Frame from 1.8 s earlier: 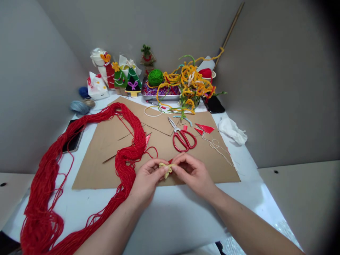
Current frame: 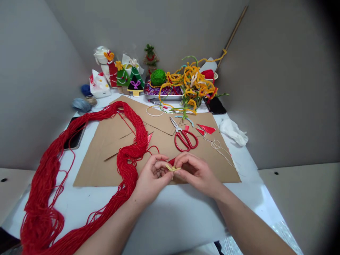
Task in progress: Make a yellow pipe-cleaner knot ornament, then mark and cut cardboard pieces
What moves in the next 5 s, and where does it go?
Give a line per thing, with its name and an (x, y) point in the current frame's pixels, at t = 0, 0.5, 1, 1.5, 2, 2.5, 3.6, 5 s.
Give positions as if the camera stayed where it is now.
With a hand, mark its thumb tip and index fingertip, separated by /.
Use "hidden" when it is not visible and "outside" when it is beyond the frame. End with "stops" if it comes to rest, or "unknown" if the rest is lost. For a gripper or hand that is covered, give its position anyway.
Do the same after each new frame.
yellow pipe-cleaner knot: (169, 167) (173, 165) (174, 174) (172, 170) (173, 169) (171, 167) (171, 171) (173, 164)
left hand: (175, 172)/(167, 161) (177, 171)/(170, 162) (178, 175)/(173, 172) (175, 171)/(174, 173) (175, 171)/(175, 171) (171, 170)/(172, 169) (174, 173)/(172, 175) (177, 169)/(172, 166)
right hand: (177, 172)/(178, 170) (179, 165)/(182, 166) (179, 171)/(171, 167) (178, 170)/(172, 167) (177, 166)/(176, 170) (176, 166)/(174, 169) (176, 174)/(175, 174) (177, 164)/(177, 167)

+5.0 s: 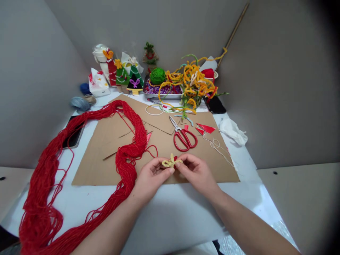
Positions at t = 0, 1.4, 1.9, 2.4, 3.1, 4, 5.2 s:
yellow pipe-cleaner knot: (172, 163) (169, 169) (171, 170) (169, 172) (177, 172) (171, 167) (173, 171)
left hand: (175, 168)/(170, 165) (173, 171)/(172, 173) (172, 172)/(173, 173) (171, 173)/(168, 175) (173, 176)/(180, 176) (175, 168)/(172, 171) (175, 174)/(172, 179)
right hand: (176, 163)/(176, 166) (176, 169)/(175, 172) (175, 169)/(175, 173) (176, 173)/(172, 171) (180, 172)/(181, 176) (175, 167)/(176, 170) (178, 170)/(174, 170)

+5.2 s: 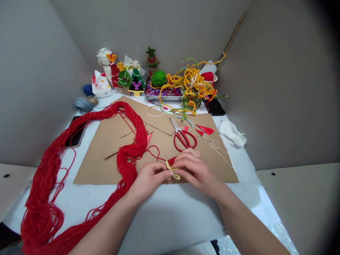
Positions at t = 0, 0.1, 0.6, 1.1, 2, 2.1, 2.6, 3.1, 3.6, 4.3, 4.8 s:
yellow pipe-cleaner knot: (173, 171) (172, 171) (170, 170) (171, 169) (170, 168) (172, 168) (173, 169) (170, 171) (173, 171) (171, 167) (173, 160)
left hand: (175, 173)/(172, 178) (175, 174)/(171, 179) (172, 171)/(168, 177) (173, 170)/(171, 174) (172, 168)/(172, 170) (172, 169)/(172, 170) (174, 170)/(172, 171) (173, 171)/(170, 174) (171, 172)/(172, 172) (172, 167)/(171, 168) (174, 167)/(172, 164)
right hand: (177, 170)/(173, 170) (177, 172)/(173, 172) (176, 169)/(172, 171) (177, 166)/(174, 170) (174, 168)/(175, 172) (175, 168)/(176, 172) (177, 168)/(177, 172) (177, 172)/(173, 171) (175, 171)/(179, 176) (177, 166)/(176, 169) (179, 159)/(178, 164)

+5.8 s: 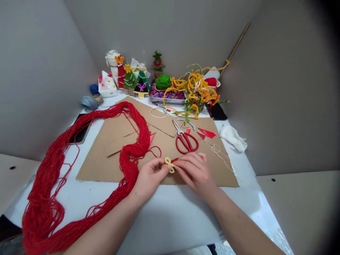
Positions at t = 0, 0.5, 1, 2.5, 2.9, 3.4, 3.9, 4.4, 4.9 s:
left hand: (173, 165)/(172, 167) (174, 173)/(175, 172) (174, 169)/(172, 170) (171, 163)/(171, 166) (172, 165)/(171, 166) (172, 165)/(173, 168) (176, 169)/(172, 171) (172, 165)/(172, 165) (173, 168)/(171, 169)
right hand: (179, 168)/(175, 166) (176, 169)/(179, 175) (179, 170)/(173, 167) (176, 165)/(174, 166) (174, 168)/(176, 172) (176, 168)/(177, 173) (177, 167)/(178, 172) (179, 165)/(178, 169) (182, 162)/(175, 163)

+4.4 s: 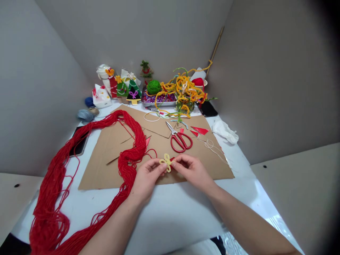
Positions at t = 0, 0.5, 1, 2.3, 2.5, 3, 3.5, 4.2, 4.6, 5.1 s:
yellow pipe-cleaner knot: (167, 163) (168, 165) (172, 165) (171, 163) (169, 163) (167, 163) (163, 161) (167, 163) (158, 158) (158, 160)
left hand: (167, 164)/(167, 164) (168, 167)/(167, 168) (168, 166)/(168, 164) (175, 172)/(169, 162) (172, 166)/(167, 163) (168, 164)/(167, 163) (165, 162)/(163, 158) (169, 165)/(168, 163) (160, 159)/(161, 159) (161, 161)/(162, 161)

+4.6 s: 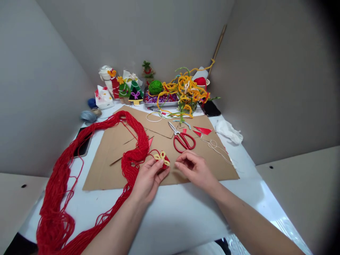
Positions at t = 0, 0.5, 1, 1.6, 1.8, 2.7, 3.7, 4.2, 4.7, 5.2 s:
yellow pipe-cleaner knot: (161, 159) (162, 161) (165, 162) (167, 162) (165, 161) (169, 164) (168, 169) (172, 169) (174, 157) (170, 165)
left hand: (163, 160)/(164, 160) (164, 162)/(165, 162) (170, 167)/(168, 164) (170, 166)/(169, 164) (167, 163)/(167, 162) (173, 166)/(171, 165) (174, 171)/(173, 169) (175, 170)/(173, 168) (175, 170)/(170, 160) (170, 165)/(170, 167)
right hand: (177, 163)/(178, 165) (175, 164)/(176, 169) (171, 167)/(173, 166) (173, 165)/(176, 165) (174, 165)/(176, 163) (177, 164)/(180, 167) (175, 166)/(175, 167) (176, 162)/(175, 162) (180, 157)/(182, 159) (176, 164)/(175, 164)

